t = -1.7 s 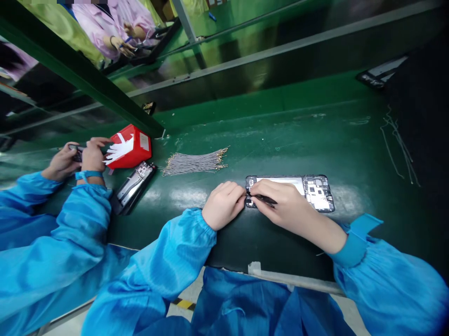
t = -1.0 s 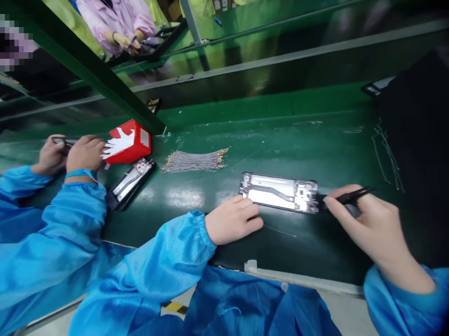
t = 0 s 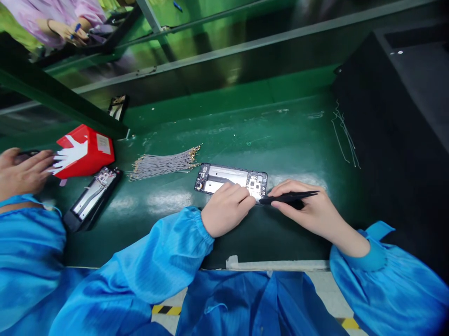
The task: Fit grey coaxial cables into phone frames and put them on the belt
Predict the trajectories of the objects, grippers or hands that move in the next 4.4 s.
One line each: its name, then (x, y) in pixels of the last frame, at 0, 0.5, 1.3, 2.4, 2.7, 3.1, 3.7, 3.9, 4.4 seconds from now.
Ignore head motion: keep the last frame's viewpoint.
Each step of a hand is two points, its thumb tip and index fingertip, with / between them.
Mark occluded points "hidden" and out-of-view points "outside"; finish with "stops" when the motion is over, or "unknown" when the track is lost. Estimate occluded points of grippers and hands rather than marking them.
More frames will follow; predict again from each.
black tweezers: (288, 197) (289, 207) (269, 185) (266, 181) (264, 179) (266, 178) (263, 179) (262, 179) (259, 177)
black and silver phone frame: (231, 183) (232, 182) (233, 187) (235, 187) (234, 187) (233, 187) (228, 189) (227, 190) (224, 191)
grey coaxial cable: (255, 202) (256, 201) (255, 201) (254, 203) (254, 204) (248, 204) (246, 205) stops
left hand: (305, 201)/(301, 204) (305, 199)/(301, 203) (311, 199)/(307, 202) (309, 209)/(314, 208) (304, 210)/(311, 209) (293, 201)/(304, 203) (294, 201)/(304, 204) (294, 201)/(303, 205) (293, 202)/(299, 207)
right hand: (329, 201)/(327, 197) (327, 207)/(323, 205) (318, 200)/(311, 186) (319, 197)/(308, 184) (320, 198)/(308, 183) (317, 197)/(309, 182) (317, 197)/(308, 182) (313, 195)/(307, 181) (306, 196)/(305, 178)

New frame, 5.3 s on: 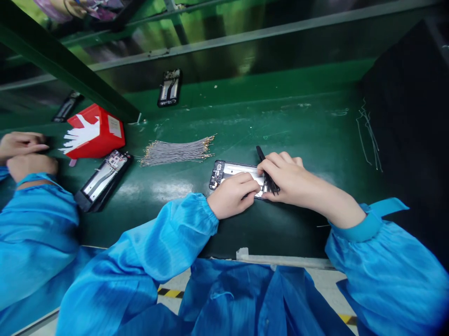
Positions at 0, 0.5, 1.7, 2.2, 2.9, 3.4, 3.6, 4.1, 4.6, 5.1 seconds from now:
black tweezers: (267, 171) (264, 169) (266, 151) (274, 152) (232, 179) (243, 168) (247, 165) (257, 177) (256, 180) (260, 180)
black and silver phone frame: (243, 179) (244, 178) (318, 70) stops
black and silver phone frame: (169, 88) (169, 88) (128, 81) (247, 150) (271, 196) (271, 188) stops
grey coaxial cable: hidden hidden hidden hidden hidden hidden (185, 160) (199, 176) (192, 176) (193, 175)
left hand: (308, 191)/(311, 195) (307, 193)/(312, 198) (251, 94)/(234, 90) (299, 167)/(306, 131) (258, 154)/(258, 156) (261, 154)/(261, 157) (263, 156)/(264, 157) (280, 169)/(282, 171) (285, 179)/(288, 182) (286, 179)/(287, 181)
right hand: (316, 189)/(314, 175) (318, 189)/(315, 176) (321, 153)/(322, 141) (326, 156)/(331, 137) (296, 202)/(289, 175) (296, 191)/(296, 162) (301, 179)/(299, 155) (307, 171)/(300, 167) (302, 176)/(303, 174) (303, 176)/(299, 179)

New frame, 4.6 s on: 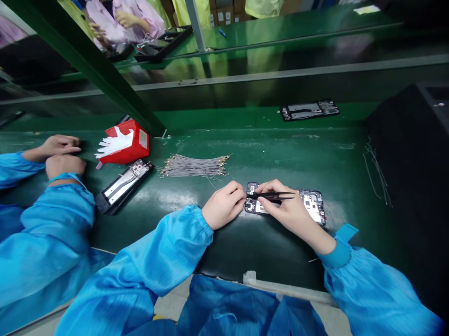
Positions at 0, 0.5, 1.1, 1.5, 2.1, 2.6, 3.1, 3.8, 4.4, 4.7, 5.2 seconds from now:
black tweezers: (271, 196) (274, 196) (274, 192) (274, 193) (268, 202) (327, 196) (314, 202) (314, 201) (314, 204) (310, 215) (304, 208)
black and silver phone frame: (285, 203) (285, 203) (285, 203) (285, 203) (285, 203) (272, 195) (262, 189) (268, 185) (267, 186) (268, 186) (264, 185)
grey coaxial cable: (214, 186) (215, 185) (215, 185) (216, 186) (223, 194) (254, 239) (264, 203) (277, 204) (277, 204) (277, 205) (275, 202)
left hand: (297, 198)/(299, 200) (298, 198)/(298, 200) (298, 198)/(298, 200) (297, 198)/(298, 202) (296, 198)/(294, 199) (304, 213)/(301, 216) (330, 212)/(326, 199) (324, 211)/(319, 214) stops
right hand: (314, 197)/(315, 195) (315, 197)/(311, 200) (314, 193)/(311, 194) (313, 195)/(310, 195) (316, 200)/(312, 201) (370, 200)/(370, 205) (354, 208)/(352, 207) (353, 212)/(352, 213) (351, 214)/(349, 215) (350, 223)/(348, 225) (350, 219)/(346, 220)

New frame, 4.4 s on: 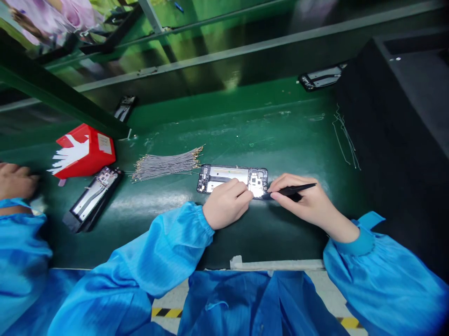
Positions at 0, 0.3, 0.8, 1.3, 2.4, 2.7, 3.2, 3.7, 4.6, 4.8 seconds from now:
black tweezers: (290, 190) (288, 202) (280, 196) (285, 185) (288, 188) (290, 188) (291, 189) (290, 197) (265, 182) (266, 181)
left hand: (302, 196)/(299, 199) (302, 196)/(300, 199) (303, 196)/(301, 198) (302, 196)/(301, 196) (303, 195)/(301, 197) (303, 195)/(301, 196) (302, 195)/(301, 197) (302, 195)/(301, 197) (303, 189)/(308, 187) (300, 198)/(309, 198)
right hand: (326, 194)/(325, 195) (326, 203)/(324, 205) (325, 198)/(322, 200) (326, 190)/(326, 192) (327, 192)/(326, 195) (327, 194)/(325, 195) (326, 193)/(325, 195) (326, 200)/(322, 201) (315, 194)/(306, 181) (317, 193)/(306, 181)

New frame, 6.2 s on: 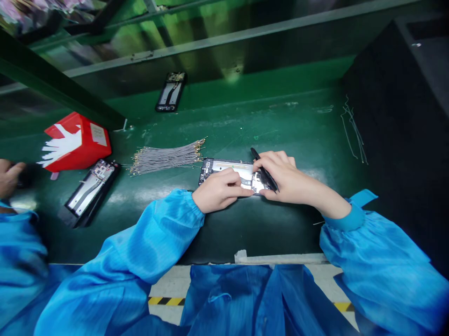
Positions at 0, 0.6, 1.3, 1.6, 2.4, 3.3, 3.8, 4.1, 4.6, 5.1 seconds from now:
black tweezers: (265, 171) (260, 170) (256, 171) (257, 172) (248, 169) (250, 132) (249, 130) (233, 168) (221, 191) (238, 181)
black and silver phone frame: (171, 91) (171, 91) (171, 91) (171, 91) (171, 91) (168, 51) (205, 77) (258, 192) (249, 192) (261, 190)
grey coaxial cable: hidden hidden hidden hidden hidden hidden hidden hidden (130, 164) (160, 178)
left hand: (295, 189)/(306, 193) (293, 189)/(301, 192) (292, 189)/(300, 194) (292, 186)/(297, 189) (292, 192)/(296, 197) (303, 62)/(287, 61) (293, 111)/(284, 90) (304, 210)/(302, 185) (247, 164)/(251, 164) (272, 178)/(276, 179)
right hand: (318, 187)/(309, 172) (312, 186)/(307, 170) (308, 185)/(302, 171) (305, 187)/(304, 172) (306, 185)/(300, 171) (321, 146)/(318, 139) (321, 143)/(317, 136) (298, 169)/(294, 168) (289, 202)/(282, 183) (289, 177)/(284, 178)

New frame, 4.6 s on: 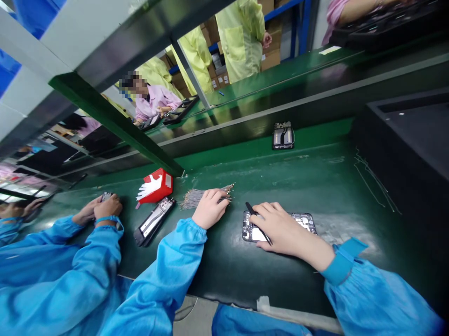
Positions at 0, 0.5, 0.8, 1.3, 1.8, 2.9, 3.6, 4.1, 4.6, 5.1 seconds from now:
black tweezers: (258, 223) (271, 215) (275, 218) (275, 215) (274, 217) (276, 214) (316, 233) (317, 235) (317, 246) (299, 219)
black and silver phone frame: (279, 227) (287, 225) (287, 225) (287, 225) (287, 225) (287, 225) (266, 220) stops
grey coaxial cable: (214, 199) (227, 209) (229, 212) (228, 214) (230, 213) hidden (280, 245) (282, 237) (284, 237) (280, 234)
left hand: (278, 203)/(281, 203) (297, 216)/(300, 217) (300, 221)/(303, 223) (299, 223)/(299, 226) (300, 223)/(299, 227) (299, 225)/(296, 230) (325, 247)/(322, 251) (327, 242)/(324, 247) (327, 243)/(324, 247) (325, 237)/(326, 240)
right hand: (313, 243)/(305, 222) (310, 216)/(306, 216) (312, 217)/(309, 218) (309, 220)/(314, 217) (307, 220)/(311, 219) (306, 227)/(308, 229) (358, 239)/(357, 237) (355, 243)/(353, 241) (355, 250)/(349, 249) (346, 233)/(338, 223)

